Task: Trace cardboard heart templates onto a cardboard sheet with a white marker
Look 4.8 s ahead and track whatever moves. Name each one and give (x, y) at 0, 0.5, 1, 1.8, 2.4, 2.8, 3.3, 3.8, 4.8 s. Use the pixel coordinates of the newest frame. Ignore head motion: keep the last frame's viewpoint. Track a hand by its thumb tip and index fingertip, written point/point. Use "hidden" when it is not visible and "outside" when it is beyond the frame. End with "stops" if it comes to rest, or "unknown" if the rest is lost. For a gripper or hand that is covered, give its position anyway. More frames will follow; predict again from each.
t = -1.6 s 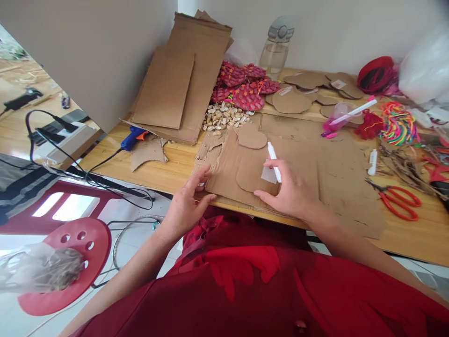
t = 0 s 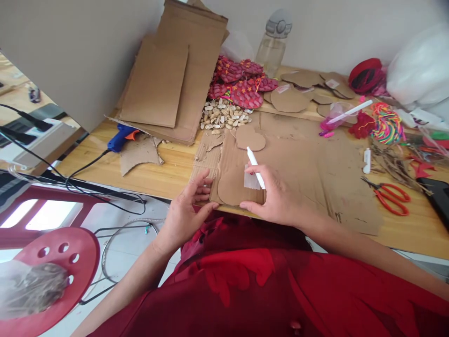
white marker: (256, 168) (257, 165) (273, 166) (255, 172) (249, 170) (248, 170) (248, 169) (248, 170) (263, 163)
large cardboard heart with label: (243, 186) (242, 184) (255, 182) (241, 188) (237, 187) (235, 188) (235, 188) (235, 187) (241, 185)
left hand: (215, 202)/(209, 172) (217, 186)/(213, 168) (230, 184)/(223, 168) (211, 184)/(213, 169) (214, 205)/(207, 167) (213, 204)/(209, 169) (214, 206)/(211, 170) (212, 203)/(207, 169) (227, 201)/(236, 193)
right hand: (245, 202)/(248, 173) (243, 201)/(248, 171) (253, 195)/(262, 170) (242, 204)/(247, 177) (238, 201)/(241, 176) (237, 202)/(240, 177) (237, 201)/(240, 177) (237, 201)/(240, 177) (254, 184)/(253, 168)

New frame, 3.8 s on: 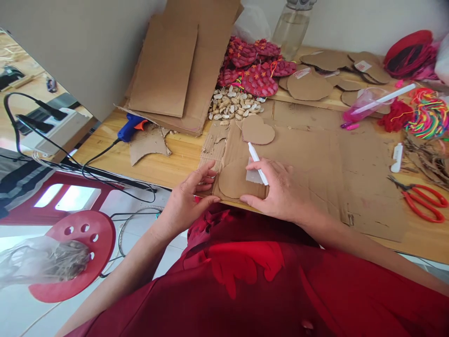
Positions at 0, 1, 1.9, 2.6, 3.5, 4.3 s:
white marker: (258, 164) (275, 157) (269, 169) (272, 167) (272, 167) (332, 151)
large cardboard heart with label: (243, 182) (249, 179) stops
left hand: (219, 196)/(215, 162) (234, 195)/(244, 187) (240, 198)/(245, 186) stops
right hand: (244, 196)/(248, 171) (263, 179)/(263, 162) (260, 208)/(258, 176) (265, 207)/(261, 170) (266, 204)/(260, 169) (314, 159)/(315, 151)

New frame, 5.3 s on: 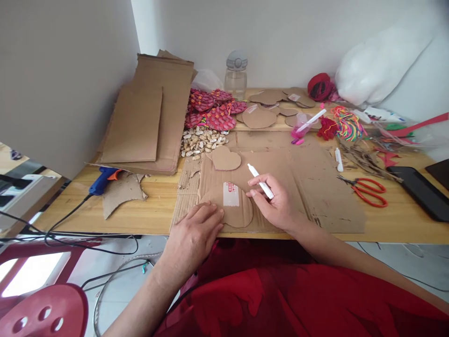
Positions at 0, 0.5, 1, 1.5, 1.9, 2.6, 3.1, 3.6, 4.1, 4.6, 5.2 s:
white marker: (261, 182) (260, 183) (262, 175) (232, 152) (235, 156) (253, 134) (238, 146) (252, 172) (240, 193) stops
small cardboard heart: (226, 159) (226, 159) (226, 159) (221, 162) (223, 167) (237, 146) (222, 167) stops
left hand: (219, 223)/(224, 213) (221, 222)/(228, 209) (222, 223)/(228, 209) (221, 223)/(228, 210) (220, 223)/(227, 210) (219, 224)/(227, 210) (221, 223)/(227, 210) (221, 223)/(227, 209) (205, 220)/(218, 202) (202, 224)/(203, 195) (206, 226)/(209, 206)
right hand: (253, 192)/(252, 186) (255, 189)/(251, 187) (255, 179)/(249, 180) (228, 174)/(224, 161) (237, 176)/(227, 167) (245, 159)/(246, 144) (237, 169)/(232, 158) (245, 188)/(242, 182) (238, 211)/(234, 206) stops

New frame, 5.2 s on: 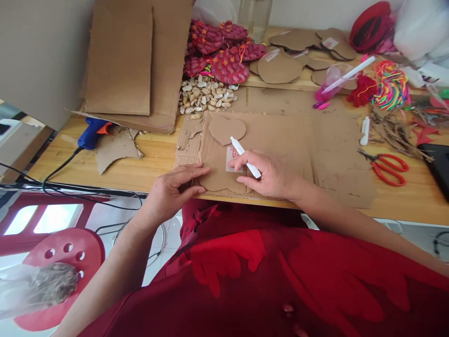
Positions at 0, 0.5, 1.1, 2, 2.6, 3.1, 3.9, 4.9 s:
white marker: (246, 157) (246, 157) (246, 158) (245, 157) (246, 158) (249, 157) (374, 138) (290, 135)
left hand: (206, 189)/(210, 169) (206, 189)/(210, 171) (201, 185)/(201, 165) (205, 188)/(209, 177) (209, 184)/(217, 173) (226, 180)/(241, 149) (225, 180)/(238, 169) (224, 181)/(239, 168)
right hand: (241, 178)/(239, 171) (241, 178)/(238, 171) (240, 178)/(237, 171) (240, 178)/(238, 172) (241, 178)/(237, 172) (242, 176)/(241, 171) (345, 140)/(350, 140) (290, 130)/(269, 135)

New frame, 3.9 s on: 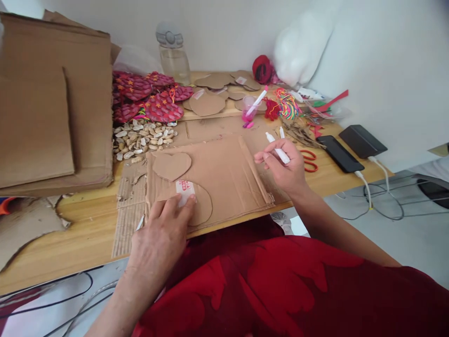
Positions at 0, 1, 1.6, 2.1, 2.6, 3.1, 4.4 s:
white marker: (278, 148) (217, 163) (171, 148) (127, 202) (125, 230) (126, 228) (132, 215)
small cardboard heart: (172, 165) (172, 165) (161, 148) (165, 146) stops
left hand: (180, 217)/(192, 200) (180, 218)/(193, 198) (187, 214)/(192, 196) (193, 214)/(196, 196) (194, 217)/(204, 200) (192, 216)/(199, 206) (189, 214)/(192, 206)
right hand: (263, 154)/(266, 152) (214, 160)/(204, 166) (158, 150)/(156, 152) (115, 214)/(131, 211) (121, 244)/(131, 238) (121, 240)/(132, 234) (125, 226)/(135, 222)

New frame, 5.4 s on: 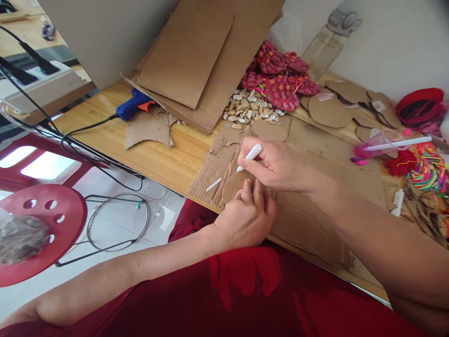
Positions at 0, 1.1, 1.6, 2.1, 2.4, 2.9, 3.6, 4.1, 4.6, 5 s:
white marker: (250, 157) (251, 157) (261, 155) (273, 155) (267, 156) (270, 155) (232, 174) (230, 182) (231, 170) (252, 153)
left hand: (266, 208)/(266, 190) (263, 207)/(268, 188) (262, 208)/(269, 188) (262, 207)/(267, 189) (261, 208)/(267, 189) (259, 209)/(268, 189) (258, 208)/(255, 201) (257, 209)/(261, 203) (255, 210)/(258, 203) (261, 210)/(268, 188)
right hand: (236, 163)/(242, 166) (244, 159)/(249, 164) (253, 156)/(258, 162) (261, 156)/(266, 162) (261, 157)/(265, 163) (261, 155)/(265, 162) (222, 183)/(230, 185) (223, 192)/(232, 193) (222, 180)/(229, 180) (243, 158)/(249, 160)

